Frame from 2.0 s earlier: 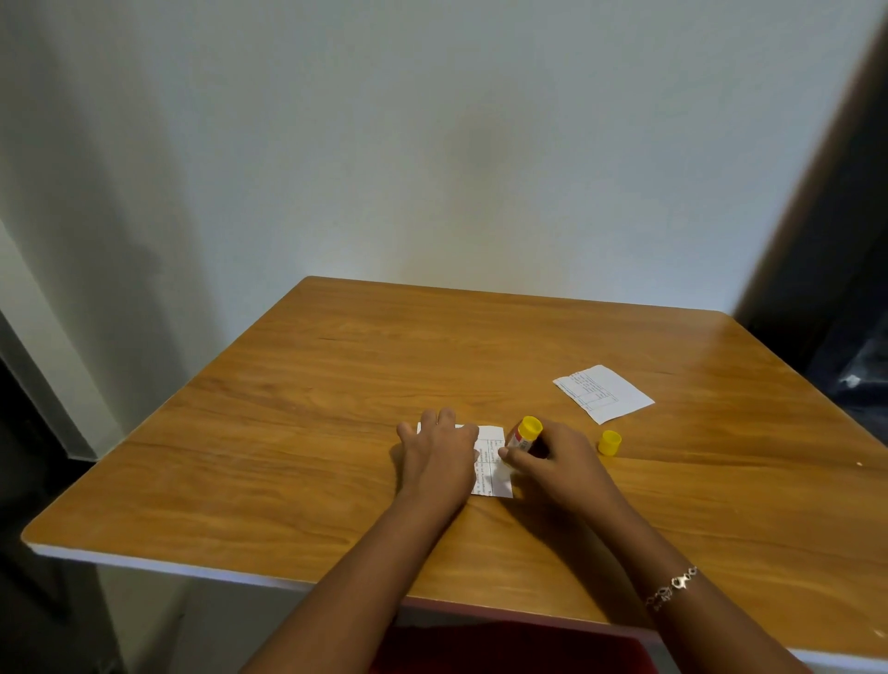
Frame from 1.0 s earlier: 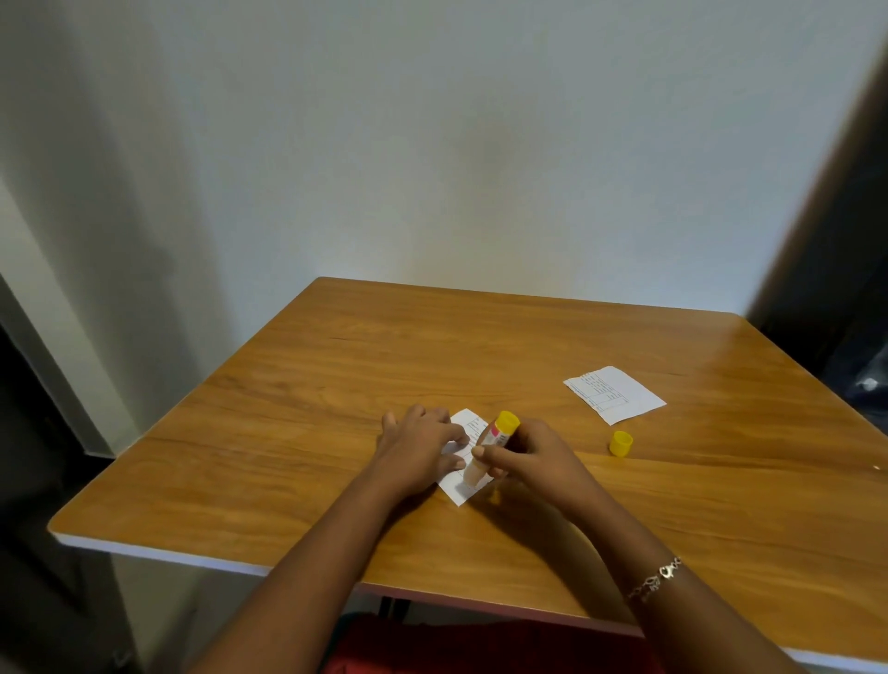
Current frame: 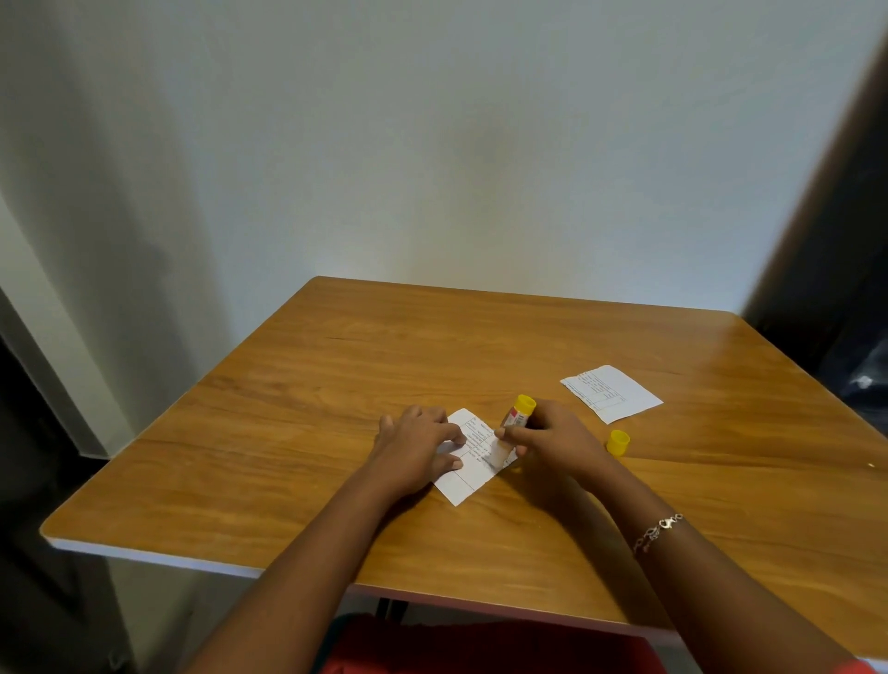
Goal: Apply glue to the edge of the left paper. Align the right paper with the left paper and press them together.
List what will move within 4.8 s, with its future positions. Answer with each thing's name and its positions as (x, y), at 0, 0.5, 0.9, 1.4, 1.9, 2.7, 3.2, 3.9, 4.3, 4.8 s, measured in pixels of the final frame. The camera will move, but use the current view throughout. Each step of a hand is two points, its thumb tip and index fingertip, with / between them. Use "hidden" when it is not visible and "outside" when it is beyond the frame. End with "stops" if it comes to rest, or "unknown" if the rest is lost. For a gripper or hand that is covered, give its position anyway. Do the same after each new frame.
white and yellow glue stick: (511, 428) (587, 391) (690, 423) (682, 428) (685, 430) stops
white paper slip with dense writing: (469, 456) (485, 443) (485, 443) (485, 443) (485, 443) (485, 443) (485, 443) (485, 443) (456, 436) (473, 437)
white paper slip with faint writing and blank back: (610, 393) (610, 393) (610, 393) (610, 393) (610, 393) (616, 381) (552, 369) (506, 458) (511, 482) (521, 500)
left hand: (463, 455)/(466, 434) (470, 447)/(468, 428) (482, 439)/(475, 430) (481, 438)/(473, 428) (482, 439)/(474, 428) (483, 439)/(473, 430) (484, 432)/(469, 408) (476, 410)/(473, 421) (452, 397)/(442, 390) (475, 419)/(459, 404)
right hand: (495, 429)/(504, 435) (573, 401)/(577, 384) (664, 430)/(677, 411) (656, 446)/(682, 409) (708, 387)/(763, 372) (593, 403)/(589, 402) (569, 379)/(563, 364) (527, 414)/(518, 422) (535, 441)/(521, 437) (538, 444)/(531, 443)

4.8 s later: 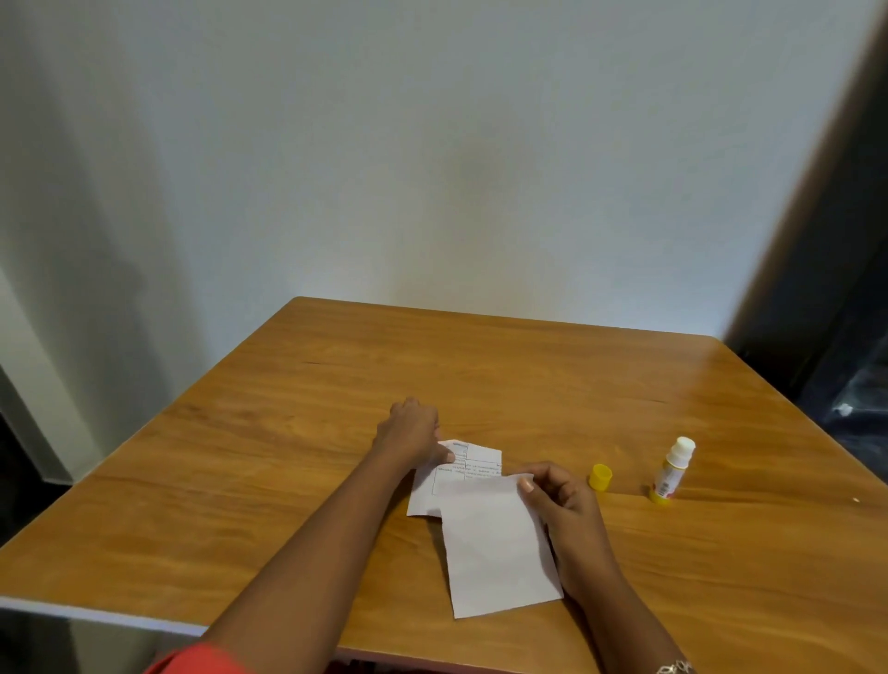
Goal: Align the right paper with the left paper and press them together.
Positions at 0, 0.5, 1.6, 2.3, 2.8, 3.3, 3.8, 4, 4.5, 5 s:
white paper slip with dense writing: (452, 468) (475, 450) hidden hidden hidden hidden hidden hidden hidden hidden
white paper slip with faint writing and blank back: (497, 545) (487, 523) (484, 508) (485, 509) (486, 508) (487, 508) (483, 507) stops
left hand: (454, 451)/(438, 434) (439, 447)/(438, 419) (432, 451)/(437, 437) (437, 459)/(435, 431) (440, 475)/(441, 432) (440, 472)/(439, 431) (437, 468)/(435, 431) (438, 465)/(435, 429) stops
right hand: (517, 481)/(509, 481) (511, 465)/(512, 463) (512, 456)/(513, 446) (512, 458)/(514, 457) stops

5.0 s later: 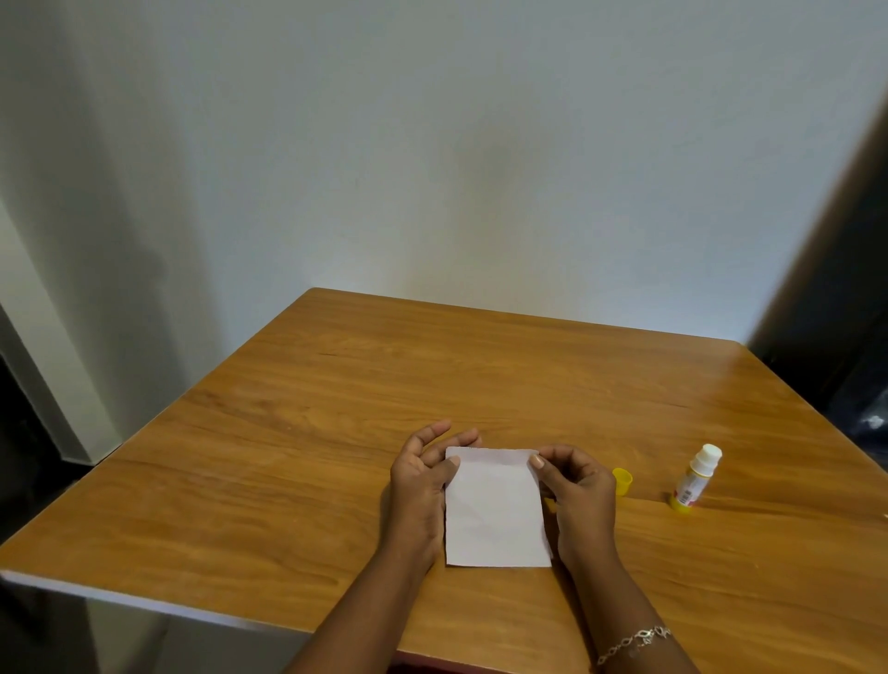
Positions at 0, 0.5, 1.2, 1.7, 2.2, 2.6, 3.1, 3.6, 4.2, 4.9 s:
white paper slip with faint writing and blank back: (495, 507) (496, 508) (494, 507) (495, 505) (497, 502) (497, 505) (496, 505) (498, 509) (489, 492) (485, 480)
left hand: (461, 462)/(452, 424) (460, 457)/(451, 424) (463, 453)/(457, 432) (463, 449)/(461, 445) (460, 449)/(459, 439) (462, 449)/(463, 441) (463, 448)/(464, 437) (468, 447)/(468, 440) (484, 410)/(487, 415) (460, 398)/(464, 398)
right hand: (532, 459)/(532, 456) (532, 459)/(534, 455) (533, 455)/(552, 436) (533, 458)/(550, 436) (542, 457)/(538, 439) (541, 455)/(530, 440) (538, 454)/(531, 444) (522, 455)/(528, 434) (481, 424)/(479, 427) (527, 437)/(524, 442)

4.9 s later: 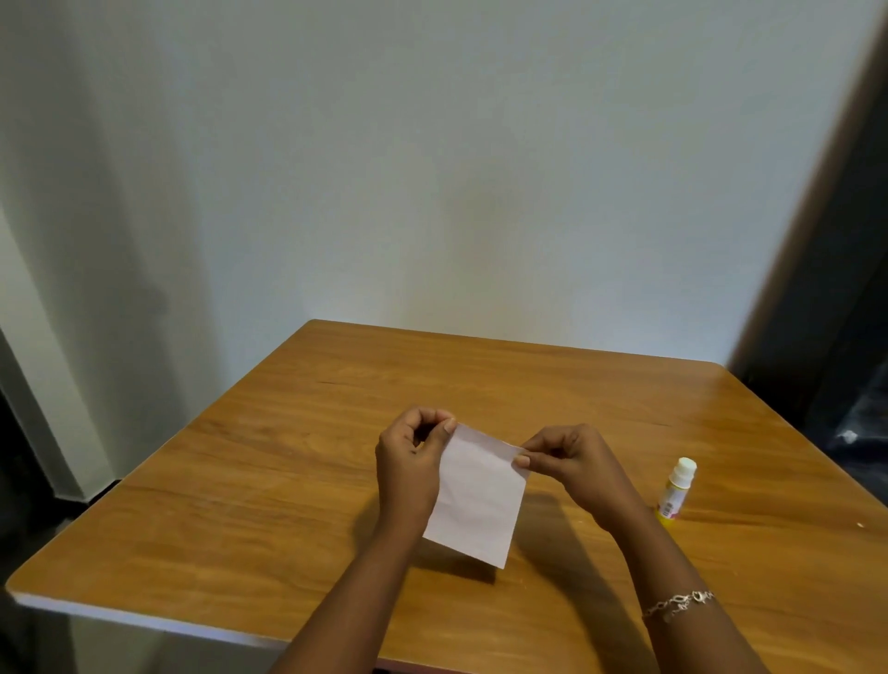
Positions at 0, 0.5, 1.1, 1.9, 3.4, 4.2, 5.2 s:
white paper slip with faint writing and blank back: (477, 495) (491, 506) (494, 511) (500, 512) (489, 516) (492, 479) (480, 468)
left hand: (452, 419)/(455, 418) (507, 435)/(504, 439) (506, 424)/(501, 433) (495, 426)/(490, 420) (500, 454)/(496, 453) (459, 415)/(463, 399) (456, 409)/(460, 417)
right hand: (516, 455)/(513, 459) (495, 454)/(496, 453) (495, 447)/(500, 462) (489, 451)/(484, 456) (492, 463)/(500, 481) (508, 461)/(508, 479) (498, 488)/(506, 505)

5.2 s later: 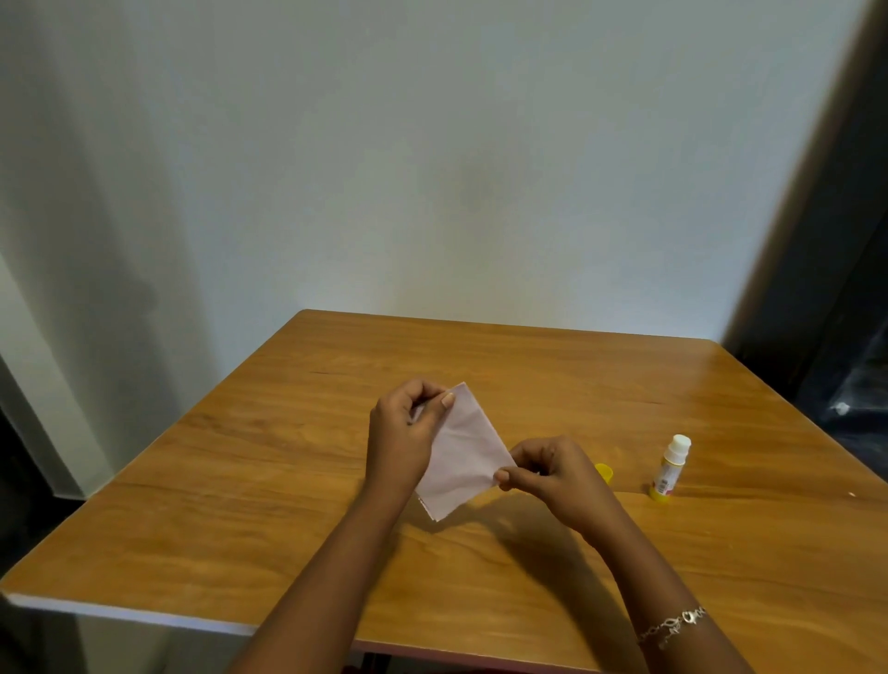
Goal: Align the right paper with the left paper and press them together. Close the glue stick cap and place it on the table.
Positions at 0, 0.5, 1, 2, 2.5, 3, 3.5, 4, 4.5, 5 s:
white and yellow glue stick: (670, 468) (670, 468) (670, 468) (670, 468) (670, 464) (585, 435) (483, 447) stops
white paper slip with faint writing and blank back: (461, 453) (457, 444) (463, 458) (428, 453) stops
left hand: (448, 394)/(453, 402) (403, 450)/(426, 450) (463, 456)/(446, 449) (462, 447)/(441, 411) (492, 464)/(478, 426) (499, 457)/(490, 419) (491, 444)/(501, 435) (495, 448)/(497, 441) (494, 445)/(493, 445) (489, 444)/(489, 442)
right hand: (493, 472)/(502, 488) (500, 464)/(494, 469) (474, 467)/(483, 476) (511, 486)/(524, 438) (645, 482)/(674, 455) (569, 458)/(571, 447) (480, 483)/(468, 448) (472, 482)/(479, 448) stops

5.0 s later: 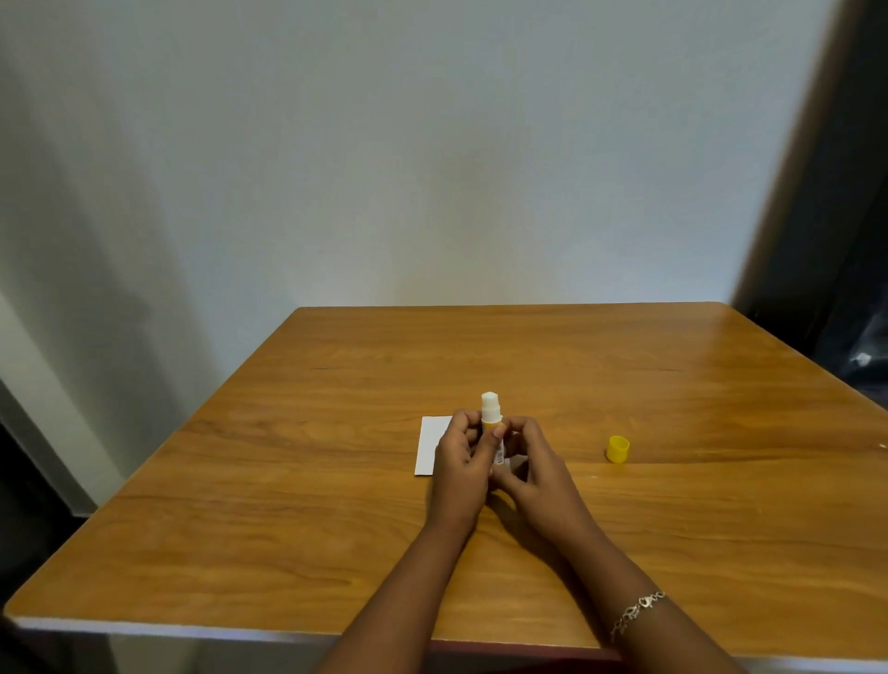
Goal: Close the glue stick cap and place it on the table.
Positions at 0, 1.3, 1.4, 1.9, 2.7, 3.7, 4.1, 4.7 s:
right hand: (484, 465)/(490, 430) (483, 478)/(502, 429) (483, 468)/(500, 424) (490, 455)/(511, 428) (485, 474)/(502, 430) (489, 464)/(500, 457) (487, 467)/(484, 458) (516, 466)/(518, 435)

